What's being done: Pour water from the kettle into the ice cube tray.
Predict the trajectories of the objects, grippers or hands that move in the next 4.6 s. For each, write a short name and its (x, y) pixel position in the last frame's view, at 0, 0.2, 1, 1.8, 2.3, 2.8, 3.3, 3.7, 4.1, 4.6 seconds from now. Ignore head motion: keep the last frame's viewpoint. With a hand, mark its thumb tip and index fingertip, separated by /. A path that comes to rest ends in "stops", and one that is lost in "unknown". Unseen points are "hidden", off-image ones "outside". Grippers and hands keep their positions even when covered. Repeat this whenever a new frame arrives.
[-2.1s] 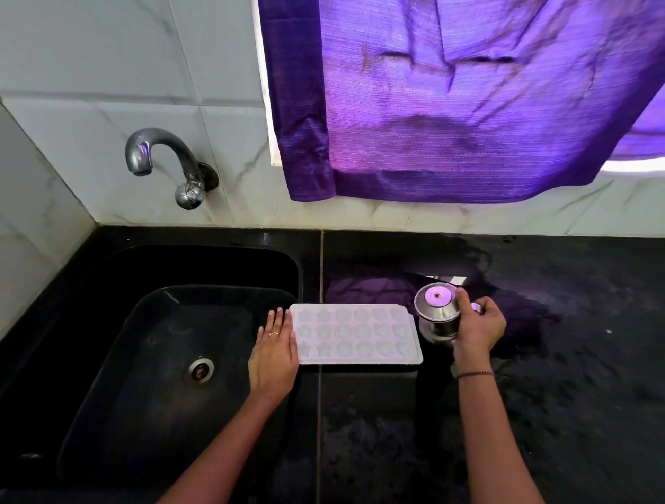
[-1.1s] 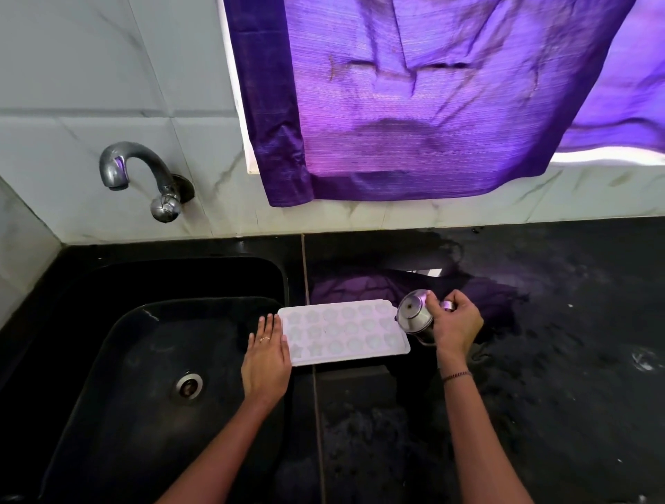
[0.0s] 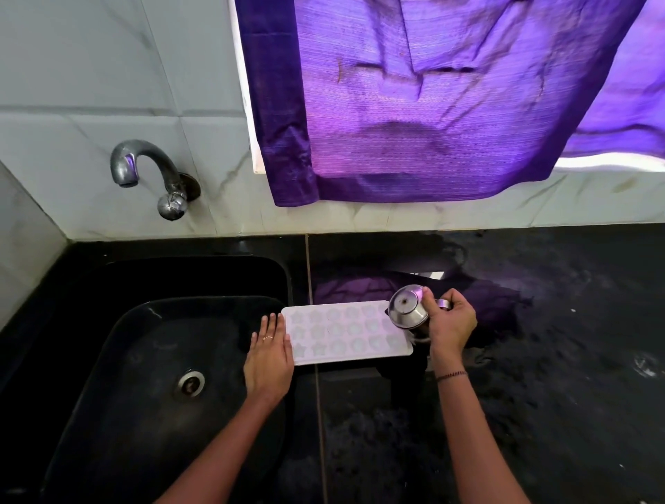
small steel kettle: (412, 311) (406, 312) (406, 310) (391, 305) (384, 305) (387, 299) (374, 300) (370, 300) stops
right hand: (424, 288)/(440, 311) (417, 288)/(431, 310) (414, 287)/(428, 309) (399, 282)/(415, 303) (390, 282)/(412, 303) (397, 277)/(410, 297) (382, 277)/(403, 297) (375, 279)/(396, 296) stops

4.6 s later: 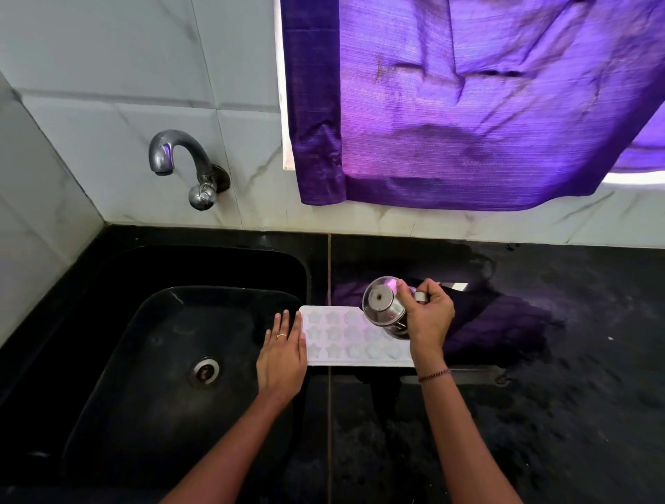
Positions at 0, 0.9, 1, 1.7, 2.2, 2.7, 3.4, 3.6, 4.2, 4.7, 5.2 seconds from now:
small steel kettle: (388, 304) (370, 306) (370, 306) (366, 303) (352, 306) (348, 308) (351, 305) (348, 314) (344, 324) (348, 323) (358, 325)
right hand: (399, 281)/(415, 303) (377, 284)/(398, 303) (376, 284)/(397, 303) (377, 278)/(393, 298) (358, 284)/(377, 303) (352, 285)/(371, 303) (360, 281)/(381, 302) (356, 290)/(379, 310) (347, 302)/(369, 317) (355, 300)/(379, 319) (365, 302)/(389, 322)

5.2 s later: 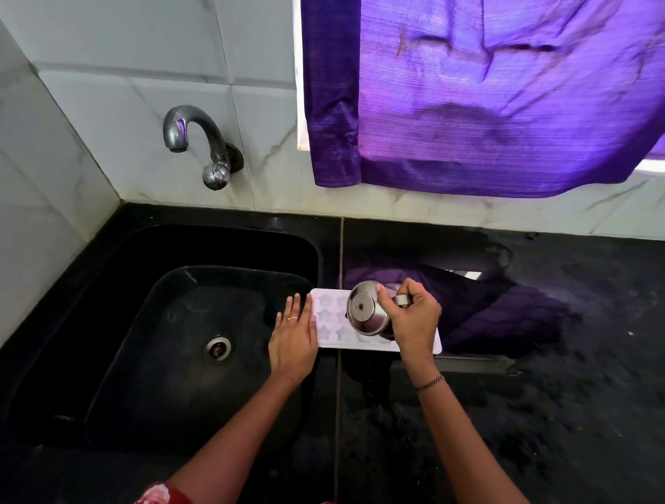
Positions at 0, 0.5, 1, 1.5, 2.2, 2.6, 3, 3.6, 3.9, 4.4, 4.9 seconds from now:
small steel kettle: (370, 310) (374, 312) (376, 311) (391, 309) (393, 315) (395, 315) (399, 313) (418, 315) (419, 317) (424, 315) (440, 320)
right hand: (378, 287)/(402, 308) (377, 293)/(399, 308) (381, 291)/(405, 309) (403, 285)/(422, 308) (398, 295)/(419, 314) (398, 297)/(418, 314) (406, 293)/(430, 313) (423, 297)/(451, 316) (423, 301)/(444, 319) (429, 299)/(453, 318) (449, 301)/(473, 325)

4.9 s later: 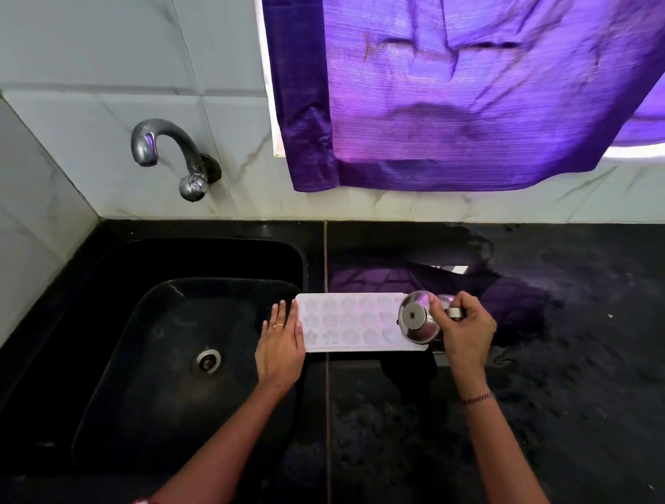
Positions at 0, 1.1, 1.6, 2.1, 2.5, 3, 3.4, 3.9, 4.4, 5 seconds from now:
small steel kettle: (422, 317) (430, 318) (446, 320) (447, 321) (447, 321) (423, 312) (355, 296) (343, 257) stops
left hand: (297, 323)/(289, 300) (297, 324)/(290, 301) (297, 323)/(289, 300) (297, 323)/(289, 300) (297, 323)/(288, 301) (298, 308)/(280, 290) (330, 273)/(333, 283) (331, 241)/(332, 242) (338, 243)/(336, 242) (295, 291)/(287, 287)
right hand: (430, 297)/(454, 320) (441, 301)/(460, 323) (453, 303)/(476, 324) (450, 308)/(472, 325) (451, 307)/(472, 325) (437, 293)/(460, 318) (373, 271)/(392, 291) (358, 235)/(356, 229) (359, 237)/(357, 236) (409, 287)/(415, 288)

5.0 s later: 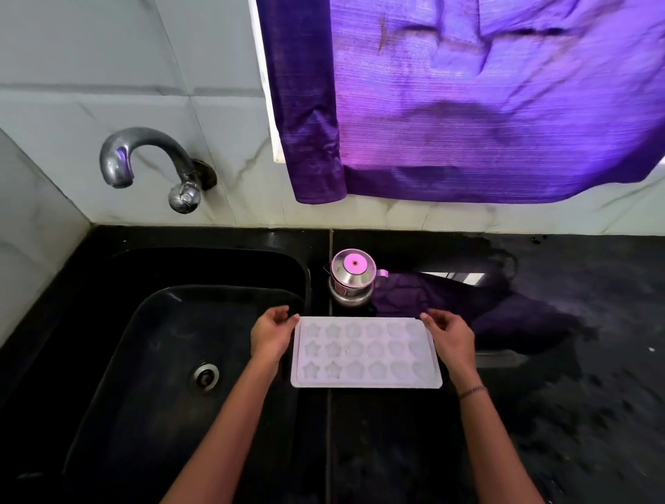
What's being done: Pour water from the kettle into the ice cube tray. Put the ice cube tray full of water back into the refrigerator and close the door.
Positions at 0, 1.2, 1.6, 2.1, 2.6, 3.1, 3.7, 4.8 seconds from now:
white ice cube tray: (365, 352) (273, 404) outside outside outside hidden hidden hidden
left hand: (296, 315)/(287, 308) (184, 446)/(186, 443) outside outside unknown
right hand: (422, 313)/(429, 312) (342, 366)/(341, 363) (240, 440)/(240, 432) outside outside unknown

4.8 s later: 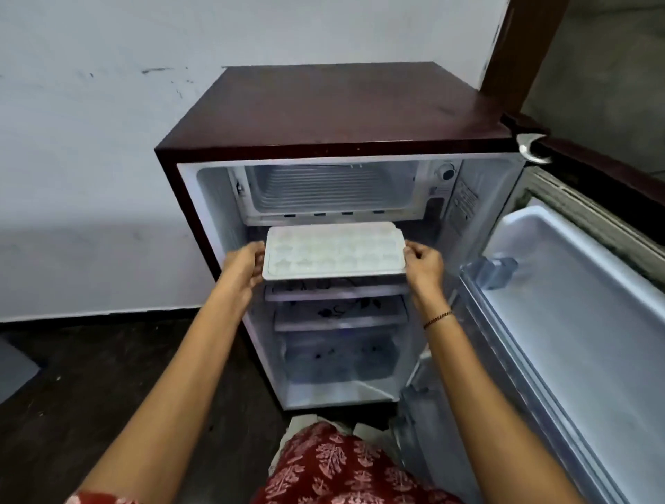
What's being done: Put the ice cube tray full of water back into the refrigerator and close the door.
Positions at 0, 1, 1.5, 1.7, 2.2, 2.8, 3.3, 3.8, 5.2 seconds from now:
white ice cube tray: (335, 250) (331, 178) stops
maroon refrigerator door: (551, 364) (551, 364) (551, 364) (551, 364) (551, 364) (551, 364) (551, 364) (551, 364) (419, 382)
left hand: (262, 247)/(269, 250) (287, 164)/(293, 174) (311, 183)/(295, 177) (315, 193)/(295, 180) (309, 226)/(291, 207) (309, 300)/(282, 274) (398, 368)/(359, 322) outside unknown
right hand: (406, 249)/(401, 243) (386, 173)/(381, 184) (351, 184)/(358, 170) (347, 193)/(351, 176) (343, 226)/(342, 210) (358, 301)/(362, 273) (467, 370)/(455, 317) outside outside

